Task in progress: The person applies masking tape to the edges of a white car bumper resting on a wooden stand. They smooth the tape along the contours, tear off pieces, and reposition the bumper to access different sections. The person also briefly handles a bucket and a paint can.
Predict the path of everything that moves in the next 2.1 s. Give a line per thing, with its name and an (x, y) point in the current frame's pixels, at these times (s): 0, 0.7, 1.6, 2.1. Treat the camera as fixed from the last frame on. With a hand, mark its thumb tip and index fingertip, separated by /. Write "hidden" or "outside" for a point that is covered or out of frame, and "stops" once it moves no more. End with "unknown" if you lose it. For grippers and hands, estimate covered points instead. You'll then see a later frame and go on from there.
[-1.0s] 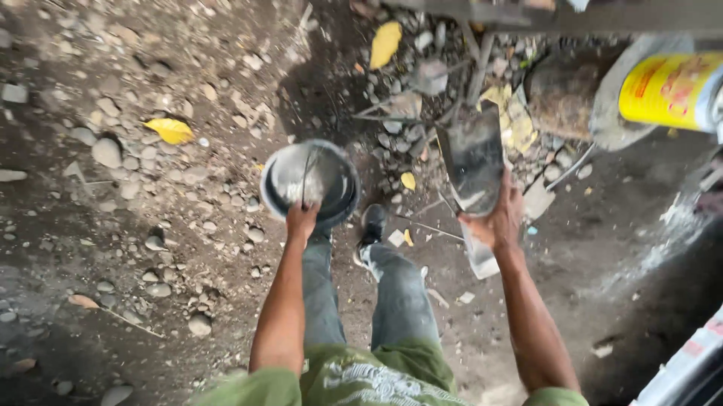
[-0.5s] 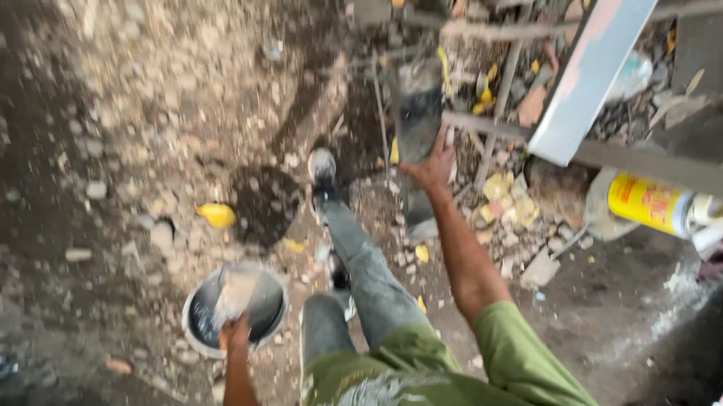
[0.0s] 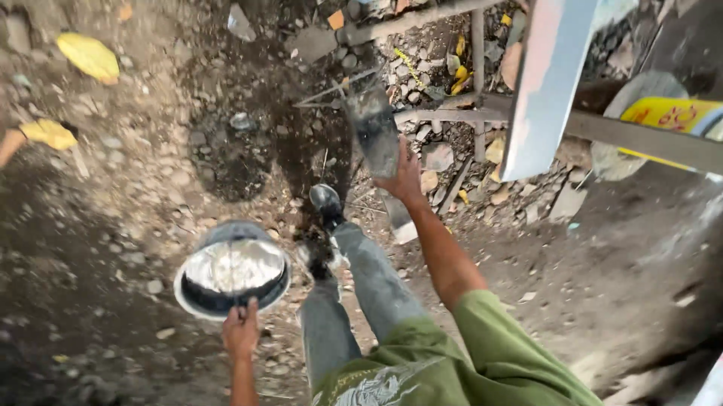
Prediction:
black bucket with wire handle: (232, 272) (402, 226) (416, 208) (469, 209)
long flat dark and gray panel: (378, 152) outside stops
left hand: (254, 301)/(246, 321) (418, 251)/(395, 252) (409, 195)/(393, 186) (330, 183)/(315, 176)
right hand: (373, 184)/(406, 139) (373, 330)/(379, 323) (413, 269)/(414, 261) (444, 221)/(457, 211)

